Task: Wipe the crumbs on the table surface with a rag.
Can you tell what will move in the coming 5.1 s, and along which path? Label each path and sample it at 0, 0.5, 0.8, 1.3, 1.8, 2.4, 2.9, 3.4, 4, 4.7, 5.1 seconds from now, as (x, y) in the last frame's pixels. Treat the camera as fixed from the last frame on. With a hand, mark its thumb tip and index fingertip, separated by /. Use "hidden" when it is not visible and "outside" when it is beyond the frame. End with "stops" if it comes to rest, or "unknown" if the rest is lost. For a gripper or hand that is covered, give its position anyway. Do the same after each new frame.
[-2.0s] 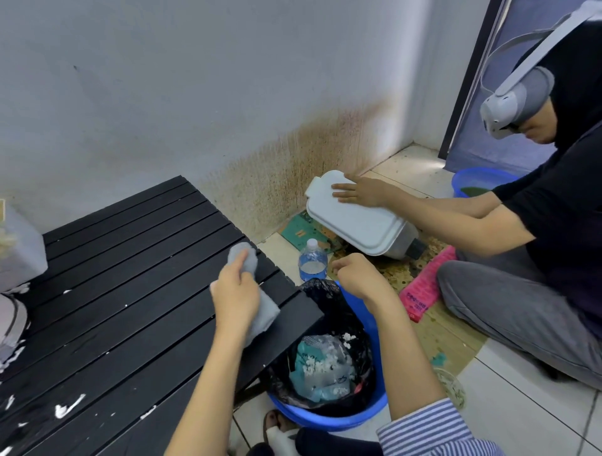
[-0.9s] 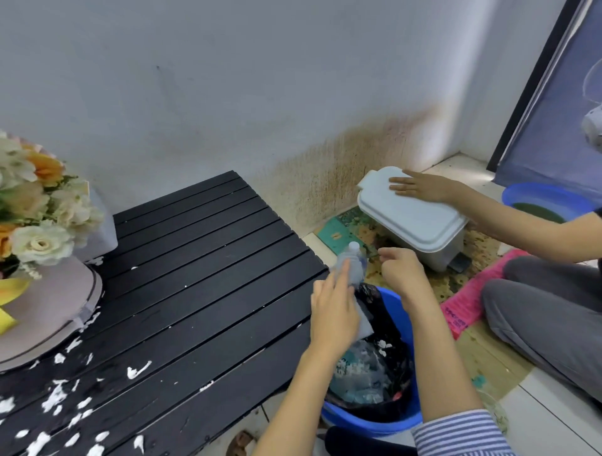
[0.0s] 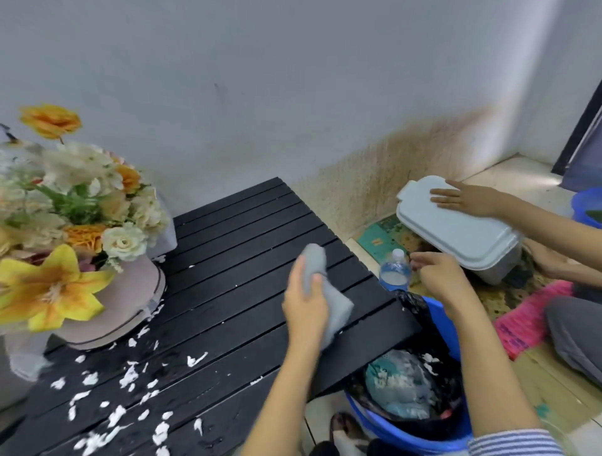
gray rag: (328, 296) (169, 257) (242, 280) (205, 288) (43, 406) (146, 375) (94, 434) (149, 395) (169, 369) (174, 337) (194, 334)
left hand: (313, 274)/(302, 254) (189, 268)/(180, 247) (236, 278)/(244, 256) (224, 281)/(241, 254) (37, 394)/(39, 355) (128, 363)/(118, 334) (84, 441)/(52, 422) (116, 386)/(92, 366) (161, 355)/(165, 322) (162, 316)/(168, 294) (190, 308)/(197, 289)
right hand: (428, 276)/(410, 255) (306, 267)/(292, 257) (297, 260)/(282, 249) (310, 267)/(297, 257) (263, 306)/(251, 295) (215, 324)/(205, 312) (229, 325)/(228, 312) (250, 312)/(246, 300) (200, 339)/(206, 316) (216, 337)/(221, 314) (230, 319)/(235, 299)

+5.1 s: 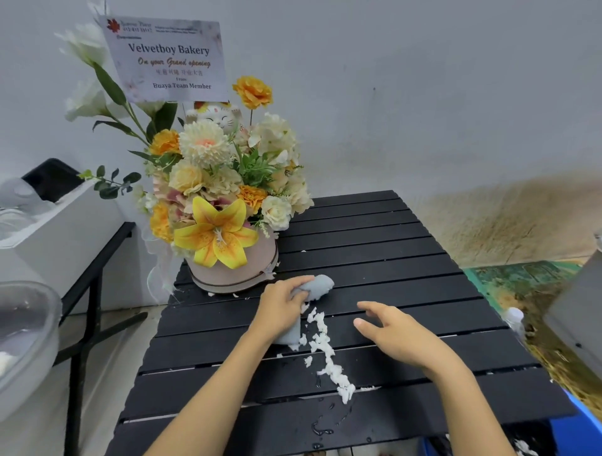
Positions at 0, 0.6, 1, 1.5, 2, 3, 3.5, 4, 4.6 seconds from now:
gray rag: (299, 315) (318, 263) (296, 276) (279, 315) (308, 324) (214, 359) (308, 351) (329, 354) (259, 337)
left hand: (302, 290)/(312, 274) (316, 258)/(321, 242) (293, 271)/(300, 254) (273, 301)/(284, 278) (299, 322)/(316, 302) (212, 329)/(219, 303) (292, 330)/(297, 299) (345, 384)/(323, 340) (258, 347)/(236, 320)
right hand: (354, 317)/(353, 298) (374, 310)/(373, 293) (379, 319)/(377, 301) (356, 327)/(352, 310) (360, 315)/(356, 300) (371, 310)/(366, 295) (365, 311)/(360, 297) (419, 326)/(410, 310) (419, 323)/(409, 307)

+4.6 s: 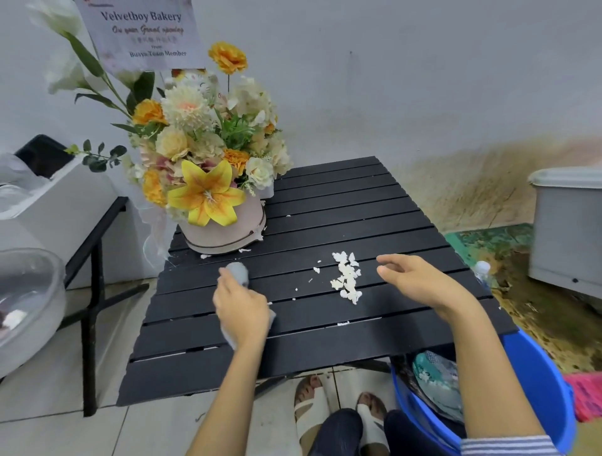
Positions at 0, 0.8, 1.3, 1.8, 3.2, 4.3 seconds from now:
gray rag: (243, 287) (265, 261) (293, 260) (323, 262) (357, 281) (501, 326)
left hand: (241, 294)/(222, 273) (256, 260)/(266, 251) (284, 241)/(289, 229) (317, 246)/(325, 227) (346, 273)/(355, 256) (497, 291)/(492, 266)
right hand: (379, 265)/(373, 255) (363, 263)/(360, 254) (367, 259)/(365, 250) (388, 280)/(389, 270) (490, 318)/(504, 303) (558, 299)/(532, 302)

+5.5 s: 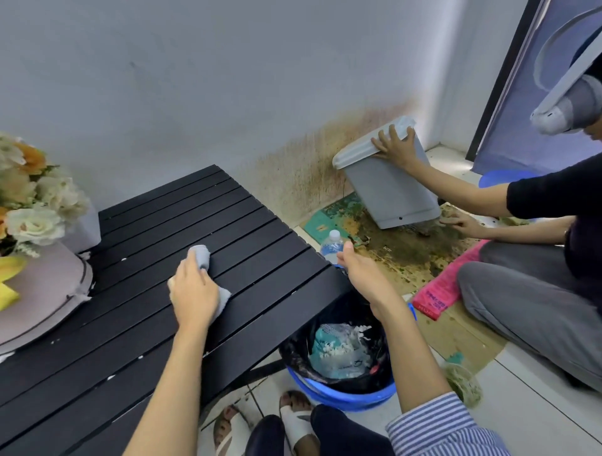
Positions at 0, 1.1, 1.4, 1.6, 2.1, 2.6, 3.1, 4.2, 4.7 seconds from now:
gray rag: (213, 287) (267, 267) (46, 412) (106, 362) (320, 267) (39, 346) (131, 253) (292, 275) (75, 297)
left hand: (198, 274)/(192, 258) (118, 339)/(127, 320) (51, 386)/(66, 348) (103, 380)/(103, 351) (135, 358)/(136, 337) (67, 365)/(71, 345) (87, 355)/(78, 333) (165, 336)/(162, 309) (83, 331)/(59, 315)
right hand: (346, 240)/(336, 256) (288, 275)/(278, 244) (96, 418)/(79, 380) (168, 362)/(148, 336) (344, 282)/(329, 257) (84, 347)/(73, 335) (167, 251)/(156, 242) (325, 296)/(302, 266) (131, 280)/(103, 287)

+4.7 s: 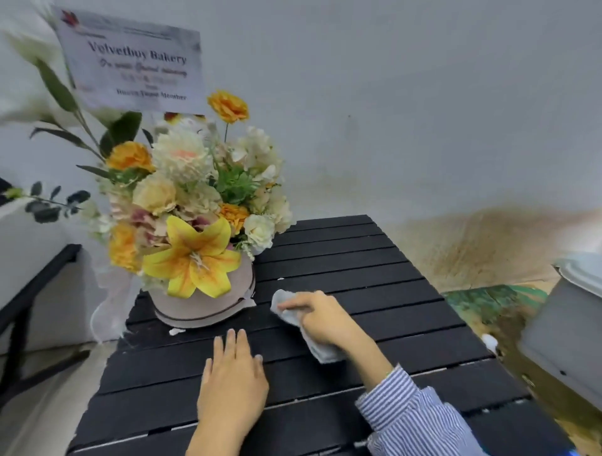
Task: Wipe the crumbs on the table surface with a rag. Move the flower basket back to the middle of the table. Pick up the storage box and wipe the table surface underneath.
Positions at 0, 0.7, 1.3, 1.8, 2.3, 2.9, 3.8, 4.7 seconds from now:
gray rag: (301, 322) (271, 323) (271, 323) (271, 323) (271, 323) (271, 323) (271, 323) (271, 230)
pink flower basket with card: (193, 221) (198, 225) (250, 171) (287, 248) (334, 173) (346, 184) stops
left hand: (254, 344)/(237, 315) (140, 275)/(162, 284) (180, 219)/(204, 213) (214, 320)/(231, 309) (279, 215)/(288, 207) (304, 222)/(303, 219) (276, 266)/(281, 258) (215, 297)/(221, 277)
right hand: (302, 310)/(275, 304) (248, 255)/(240, 258) (295, 210)/(279, 208) (335, 290)/(306, 291) (370, 210)/(353, 206) (371, 219)/(372, 214) (292, 288)/(300, 279) (277, 224)/(281, 216)

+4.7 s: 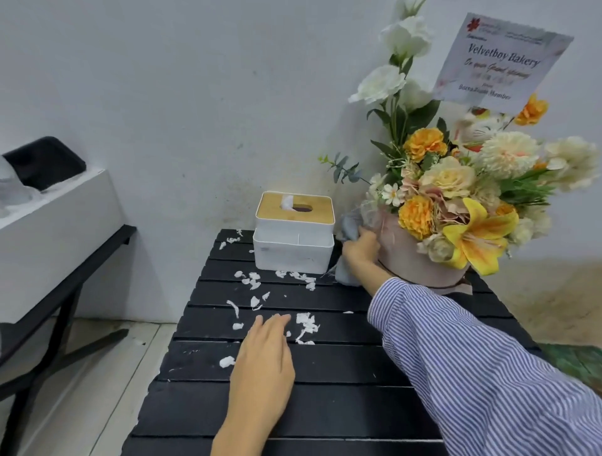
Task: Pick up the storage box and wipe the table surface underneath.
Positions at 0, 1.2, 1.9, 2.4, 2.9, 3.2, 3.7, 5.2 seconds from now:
gray rag: (348, 252) (361, 272) (333, 319) (340, 316) (340, 316) (350, 311) (236, 207) (264, 263)
white storage box with wooden lid: (293, 232) (293, 232) (293, 232) (295, 228) (332, 225) (333, 209) (331, 213) (334, 203)
left hand: (279, 331)/(286, 305) (272, 323)/(278, 300) (265, 319)/(272, 297) (264, 319)/(272, 297) (313, 300)/(314, 271) (344, 300)/(348, 287) (228, 199)/(230, 195) (258, 254)/(270, 246)
right hand: (350, 242)/(353, 232) (351, 265)/(338, 256) (306, 306)/(303, 291) (310, 250)/(324, 248) (345, 243)/(355, 238) (345, 230)/(354, 236) (344, 231)/(348, 229) (351, 222)/(355, 218)

